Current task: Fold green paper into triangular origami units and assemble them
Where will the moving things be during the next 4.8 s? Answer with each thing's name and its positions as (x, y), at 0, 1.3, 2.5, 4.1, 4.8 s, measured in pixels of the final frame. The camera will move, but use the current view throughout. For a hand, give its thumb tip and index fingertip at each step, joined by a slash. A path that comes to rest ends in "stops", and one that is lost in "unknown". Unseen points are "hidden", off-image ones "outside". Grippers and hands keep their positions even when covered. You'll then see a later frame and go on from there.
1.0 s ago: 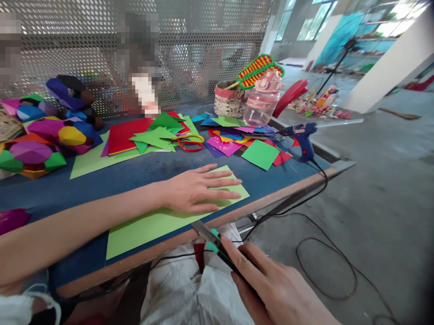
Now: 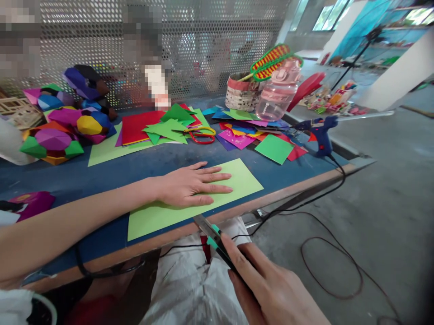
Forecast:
black and green utility knife: (221, 246) (196, 256) (184, 261) (164, 272) (210, 258)
left hand: (214, 203)/(234, 192) (214, 203)/(233, 192) (193, 208)/(210, 194) (189, 217)/(210, 198) (190, 217)/(211, 195)
right hand: (238, 277)/(223, 237) (213, 286)/(198, 245) (198, 287)/(185, 247) (174, 298)/(164, 256) (247, 265)/(225, 228)

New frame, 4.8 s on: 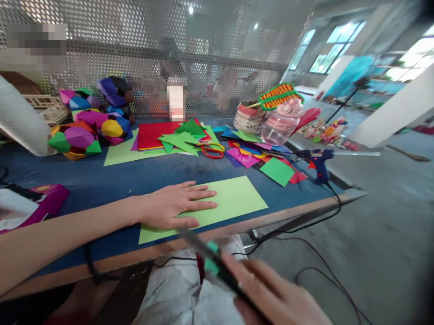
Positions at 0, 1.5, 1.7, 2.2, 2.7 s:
black and green utility knife: (221, 267) (279, 179) stops
light green paper sheet: (206, 211) (209, 202) (200, 195) (176, 172) (185, 171)
left hand: (200, 226)/(220, 207) (192, 216)/(194, 173) (188, 190)/(188, 160) (198, 192)/(199, 157) (184, 186)/(198, 180)
right hand: (255, 278)/(237, 239) (228, 189)/(235, 188) (216, 178)/(222, 184) (197, 160)/(196, 164) (203, 164)/(198, 162)

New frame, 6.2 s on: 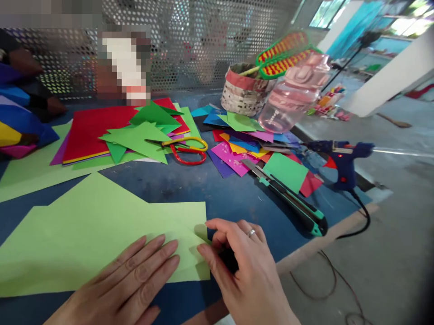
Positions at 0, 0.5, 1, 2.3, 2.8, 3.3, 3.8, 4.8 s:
light green paper sheet: (105, 230) (121, 220) (120, 223) (103, 235) (39, 317) outside outside outside
left hand: (145, 285)/(184, 262) (147, 287)/(177, 262) (147, 285)/(177, 259) (139, 306)/(166, 279) (100, 307)/(97, 305) (70, 302)/(72, 306) (80, 294)/(88, 297) (89, 286)/(82, 300)
right hand: (208, 244)/(207, 229) (214, 252)/(212, 230) (220, 245)/(211, 234) (176, 264)/(188, 252) (132, 324)/(133, 313) unknown

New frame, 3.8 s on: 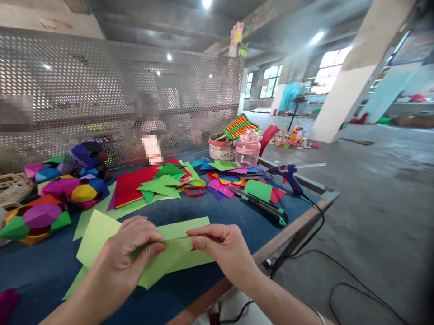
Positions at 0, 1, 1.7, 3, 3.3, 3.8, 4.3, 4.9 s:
light green paper sheet: (149, 251) (150, 254) (141, 260) (130, 261) (129, 260) (125, 256) (150, 240) (148, 240)
left hand: (162, 241)/(162, 249) (164, 240)/(158, 253) (163, 242)/(159, 260) (165, 246)/(162, 263) (167, 247)/(165, 264) (174, 242)/(176, 247) (191, 282)/(197, 259) (191, 270)/(196, 264)
right hand: (187, 240)/(186, 233) (192, 233)/(193, 247) (171, 264)/(177, 258) (166, 261)/(178, 263) (167, 260)/(179, 265) (180, 252)/(189, 258) (193, 237)/(200, 242) (193, 238)/(199, 239)

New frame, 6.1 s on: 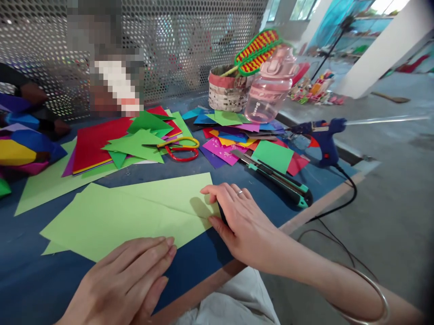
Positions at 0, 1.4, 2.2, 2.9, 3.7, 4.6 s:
light green paper sheet: (125, 221) (131, 224) (123, 224) (118, 223) (111, 227) (111, 227)
red and yellow scissors: (178, 147) (178, 147) (178, 147) (178, 147) (174, 150) (145, 256)
left hand: (160, 272)/(178, 254) (102, 316)/(133, 285) (160, 270)/(161, 256) (147, 265)/(156, 263) (148, 248)/(169, 220) (140, 255)/(163, 211)
right hand: (214, 215)/(204, 200) (196, 261)/(175, 251) (198, 240)/(180, 229) (193, 221)/(183, 202) (168, 155)/(169, 145) (114, 249)/(134, 238)

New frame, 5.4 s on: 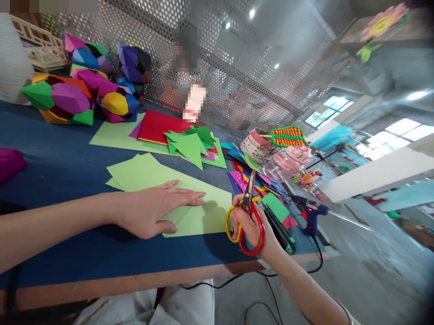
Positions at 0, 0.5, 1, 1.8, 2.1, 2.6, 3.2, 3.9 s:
light green paper sheet: (170, 193) (170, 193) (170, 193) (170, 193) (170, 193) (177, 202) (186, 206) (196, 208)
red and yellow scissors: (246, 217) (198, 223) (218, 221) (246, 200) (228, 181) (233, 182) stops
right hand: (233, 206)/(234, 206) (184, 210)/(184, 211) (204, 210)/(205, 209) (234, 195)/(237, 195) (229, 181)/(230, 174) (200, 220)/(202, 208) (214, 226)/(211, 214) (225, 239)/(209, 233)

